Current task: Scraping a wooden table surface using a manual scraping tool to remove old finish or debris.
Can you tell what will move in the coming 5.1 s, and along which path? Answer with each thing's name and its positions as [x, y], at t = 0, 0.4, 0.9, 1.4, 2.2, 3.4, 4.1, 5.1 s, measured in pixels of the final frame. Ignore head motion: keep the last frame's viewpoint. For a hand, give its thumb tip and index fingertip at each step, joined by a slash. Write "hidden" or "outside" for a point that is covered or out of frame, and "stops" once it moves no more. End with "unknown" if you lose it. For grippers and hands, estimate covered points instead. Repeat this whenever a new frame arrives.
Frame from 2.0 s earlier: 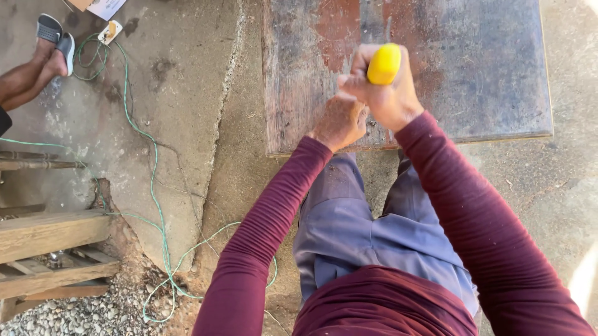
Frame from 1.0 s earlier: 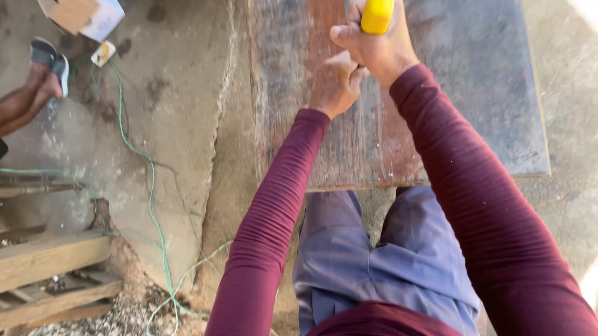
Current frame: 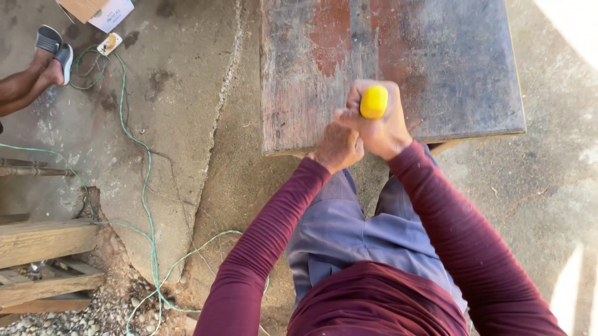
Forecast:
yellow-handled scraping knife: [374, 103] [377, 43] [374, 4] [381, 40] [402, 67] [379, 67] [399, 34] [372, 24]
left hand: [360, 136]/[357, 136] [365, 86]/[358, 92] [364, 56]/[361, 60] [363, 93]/[359, 98] [376, 111]/[373, 112] [366, 116]/[362, 118] [371, 87]/[355, 92] [362, 81]/[361, 76]
right hand: [337, 116]/[359, 117] [343, 57]/[362, 57] [342, 11]/[361, 8] [346, 51]/[365, 52] [359, 82]/[378, 84] [345, 85]/[363, 83] [356, 53]/[371, 53] [339, 44]/[352, 42]

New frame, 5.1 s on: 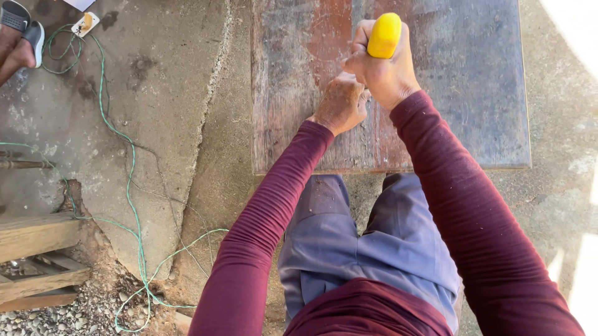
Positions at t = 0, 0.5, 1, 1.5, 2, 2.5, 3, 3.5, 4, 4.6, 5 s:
yellow-handled scraping knife: [384, 36] [385, 111] [371, 41] [373, 43] [373, 155] [361, 24] [370, 87] [367, 137] [363, 9] [364, 16] [363, 33]
left hand: [367, 94]/[367, 88] [366, 148]/[358, 155] [360, 87]/[355, 88] [360, 101]/[358, 100] [360, 179]/[358, 178] [355, 76]/[351, 74] [353, 126]/[352, 126] [350, 153]/[347, 147] [352, 65]/[349, 64] [349, 67]/[348, 68] [349, 89]/[348, 90]
right hand: [349, 62]/[364, 62] [350, 136]/[365, 139] [339, 66]/[355, 65] [342, 68]/[353, 68] [345, 177]/[357, 178] [330, 50]/[344, 48] [337, 107]/[352, 106] [334, 155]/[346, 155] [330, 31]/[341, 32] [330, 29]/[340, 32] [328, 58]/[342, 56]

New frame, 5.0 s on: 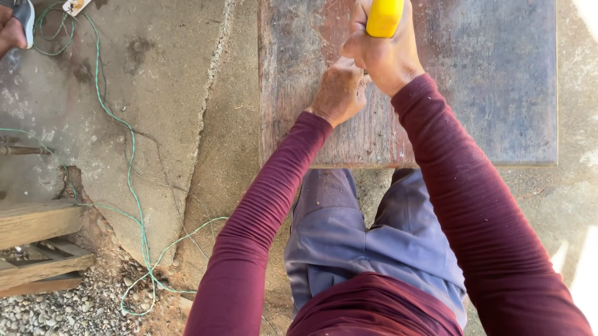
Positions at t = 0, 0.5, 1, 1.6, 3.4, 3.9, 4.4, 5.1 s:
yellow-handled scraping knife: [384, 18] [378, 132] [379, 13] [372, 70] [574, 310] [382, 152] [317, 164] [286, 173]
left hand: [363, 78]/[361, 80] [358, 168]/[355, 171] [364, 65]/[357, 67] [351, 115]/[348, 119] [367, 193]/[351, 157] [360, 158]/[363, 144] [294, 133]/[308, 125] [51, 23]/[54, 37]
right hand: [349, 44]/[366, 43] [341, 158]/[358, 157] [345, 36]/[359, 33] [339, 98]/[353, 95] outside [351, 166]/[366, 171] [310, 166]/[332, 168] [300, 159]/[325, 160]

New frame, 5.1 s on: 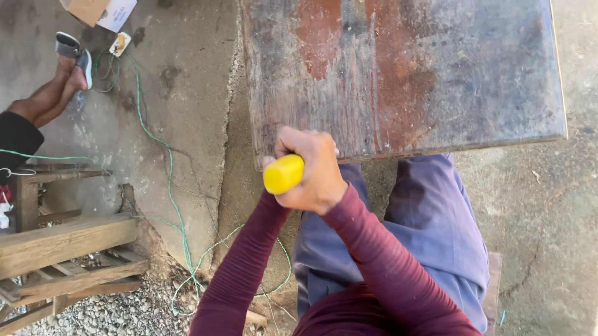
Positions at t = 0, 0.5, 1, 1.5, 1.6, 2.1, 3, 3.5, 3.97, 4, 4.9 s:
yellow-handled scraping knife: [284, 174] [258, 177] [253, 172] [243, 189] [247, 157] [258, 208] [233, 177] [265, 201] [308, 177] [307, 185] [412, 6]
left hand: [78, 71]/[83, 81] [64, 63]/[79, 78] [83, 67]/[89, 77] [84, 62]/[97, 79] [85, 65]/[95, 83] [93, 60]/[103, 71] [148, 88]/[139, 60] [234, 180]/[233, 162] [319, 208]/[320, 194] [324, 208]/[326, 194] [392, 69]/[386, 64]
right hand: [264, 166]/[287, 164] [249, 168]/[270, 163] [248, 169]/[265, 157] [247, 175]/[261, 161] [246, 157]/[259, 142] [255, 194]/[270, 182] [248, 169]/[261, 148] [271, 196]/[284, 179] [295, 183]/[312, 172] [296, 192]/[313, 182] [362, 40]/[384, 40]

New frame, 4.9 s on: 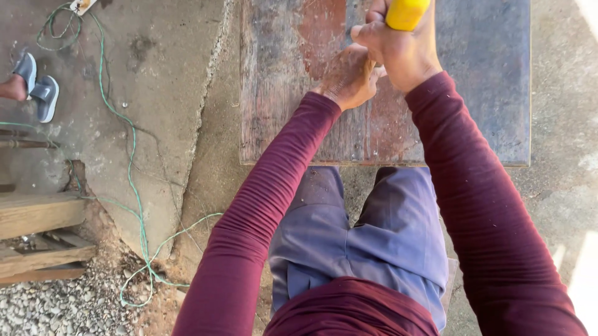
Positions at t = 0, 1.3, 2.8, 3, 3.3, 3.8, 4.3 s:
yellow-handled scraping knife: [406, 13] outside [395, 19] [392, 61] [398, 148] outside [412, 3]
left hand: [380, 73]/[375, 68] [390, 57]/[382, 51] [378, 88]/[379, 80] [374, 111]/[373, 106] [378, 175]/[374, 174] [397, 43]/[394, 34] [385, 70]/[388, 59]
right hand: [359, 34]/[380, 37] outside/[381, 27] [342, 33]/[373, 58] [339, 69]/[370, 95] [349, 148]/[374, 168] outside/[390, 6] [357, 14]/[386, 38]

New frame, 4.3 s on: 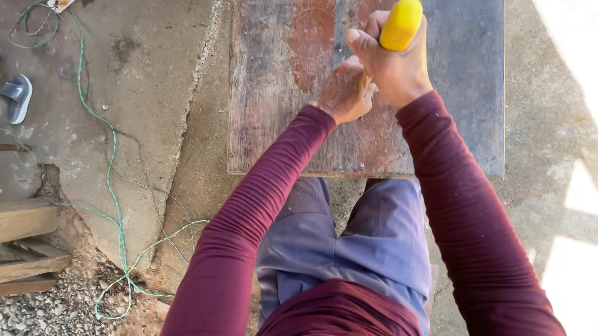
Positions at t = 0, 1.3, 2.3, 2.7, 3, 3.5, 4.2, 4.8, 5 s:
yellow-handled scraping knife: [400, 25] [399, 10] [409, 146] [403, 46] [386, 71] [388, 174] [391, 33] [407, 167] [417, 95]
left hand: [371, 86]/[374, 75] [373, 78]/[369, 70] [372, 160]/[369, 151] [375, 89]/[370, 86] [366, 104]/[369, 86] [366, 189]/[366, 180] [370, 91]/[368, 87] [375, 188]/[372, 184] [376, 132]/[361, 130]
right hand: [352, 33]/[378, 57] [349, 29]/[370, 44] [354, 151]/[378, 166] [354, 57]/[379, 68] [342, 75]/[366, 86] [340, 176]/[364, 189] [344, 38]/[373, 64] [358, 168]/[384, 186] [354, 103]/[379, 118]

